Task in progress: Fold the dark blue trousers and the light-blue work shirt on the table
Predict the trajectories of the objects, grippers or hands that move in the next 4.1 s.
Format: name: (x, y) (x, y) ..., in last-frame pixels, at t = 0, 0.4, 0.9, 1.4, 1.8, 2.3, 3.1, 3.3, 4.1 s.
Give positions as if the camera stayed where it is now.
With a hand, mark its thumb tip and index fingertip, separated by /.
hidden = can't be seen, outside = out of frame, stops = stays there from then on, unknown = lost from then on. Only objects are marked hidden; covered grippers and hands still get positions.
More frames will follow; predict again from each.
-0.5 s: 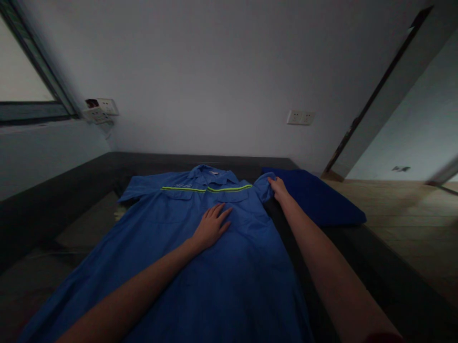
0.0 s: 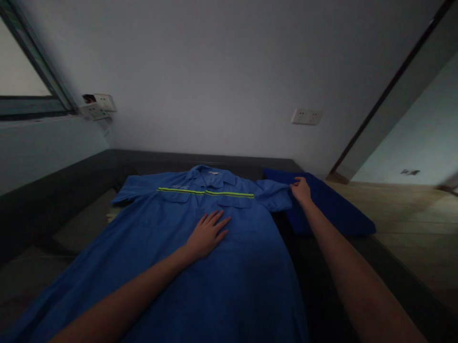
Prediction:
right hand: (291, 183)/(293, 177) (261, 181)/(263, 181) (259, 175)/(261, 174) (277, 201)/(272, 194) (281, 197)/(272, 192) (277, 202)/(266, 194) (211, 188)/(209, 187) (208, 183)/(208, 182) (210, 191)/(211, 185)

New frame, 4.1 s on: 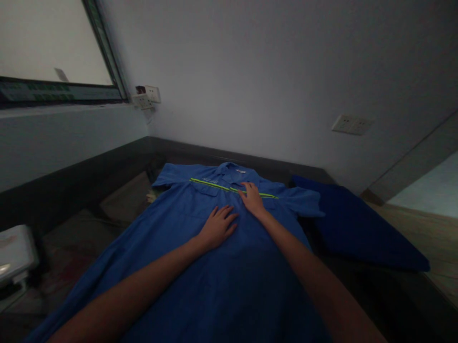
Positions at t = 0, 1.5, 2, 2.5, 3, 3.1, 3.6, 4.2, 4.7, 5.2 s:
light-blue work shirt with yellow stripe: (217, 246) (217, 261) (222, 268) (228, 277) (227, 262) (229, 258) (228, 256) (227, 239) (228, 244) (229, 246)
right hand: (240, 190)/(241, 184) outside unknown

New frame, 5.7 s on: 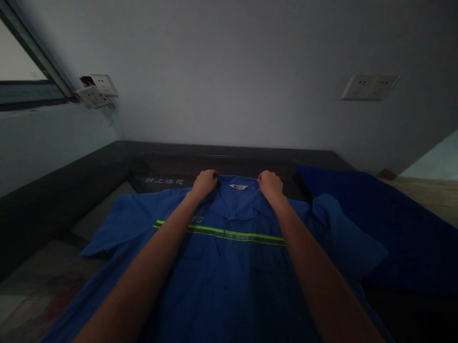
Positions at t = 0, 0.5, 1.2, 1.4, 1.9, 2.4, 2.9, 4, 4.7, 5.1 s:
left hand: (215, 177)/(219, 176) (211, 180)/(213, 173) (211, 184)/(211, 178) (215, 182)/(215, 175) (224, 187)/(218, 176) (223, 184)/(221, 175) (223, 199)/(222, 187) (270, 204)/(274, 194) (278, 208)/(277, 196) (278, 208)/(277, 196)
right hand: (259, 180)/(259, 181) (253, 178)/(252, 175) (249, 178)/(251, 176) (246, 179)/(247, 177) (241, 183)/(245, 176) (226, 204)/(233, 193) (239, 200)/(244, 188) (352, 227)/(364, 233) (396, 270)/(402, 250) (351, 219)/(354, 219)

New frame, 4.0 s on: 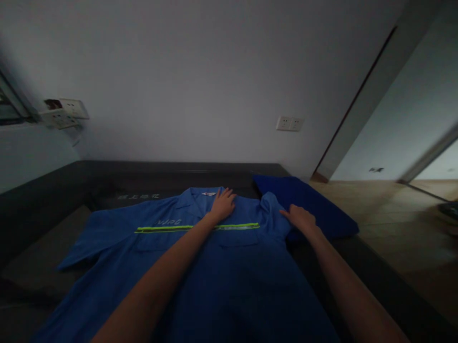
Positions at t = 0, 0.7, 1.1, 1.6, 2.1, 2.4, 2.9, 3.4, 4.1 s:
light-blue work shirt with yellow stripe: (197, 272) (195, 274) (195, 276) (195, 276) (195, 276) (196, 275) (199, 281) (201, 283) (200, 277)
right hand: (282, 211)/(290, 214) (300, 229)/(305, 218) (282, 206)/(285, 206) (298, 206)/(300, 202) (305, 251)/(287, 236) (314, 253)/(291, 237) (297, 248)/(279, 233) (242, 200)/(239, 196) (235, 197)/(236, 195)

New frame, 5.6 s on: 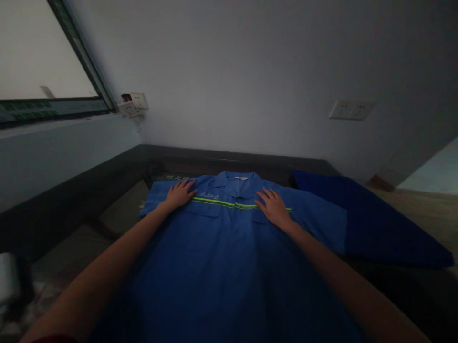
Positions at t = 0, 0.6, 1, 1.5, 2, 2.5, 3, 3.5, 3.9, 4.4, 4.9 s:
left hand: (196, 191)/(194, 183) (193, 190)/(192, 182) (229, 197)/(235, 195) (226, 199)/(232, 200) (232, 204)/(233, 203) (234, 206)/(233, 205) (234, 202)/(236, 202) (234, 202)/(237, 202) (233, 202)/(235, 202) (235, 200)/(233, 203) (233, 203)/(232, 204)
right hand: (257, 201)/(258, 192) (263, 207)/(264, 198) (237, 197)/(236, 197) (232, 203)/(239, 200) (242, 204)/(240, 202) (243, 203)/(240, 199) (242, 203)/(238, 199) (240, 197)/(237, 199) (240, 202)/(237, 201) stops

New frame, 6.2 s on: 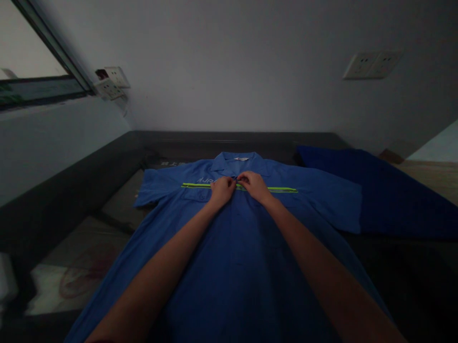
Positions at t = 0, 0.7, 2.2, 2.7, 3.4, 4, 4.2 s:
left hand: (234, 182)/(235, 187) (234, 186)/(233, 188) (232, 184)/(232, 178) (233, 186)/(237, 183) (235, 185)/(241, 176) stops
right hand: (239, 183)/(237, 181) (238, 182)/(236, 184) (241, 187)/(237, 180) (243, 182)/(239, 179) (248, 178)/(242, 172) (249, 183)/(243, 178) (249, 183)/(244, 178)

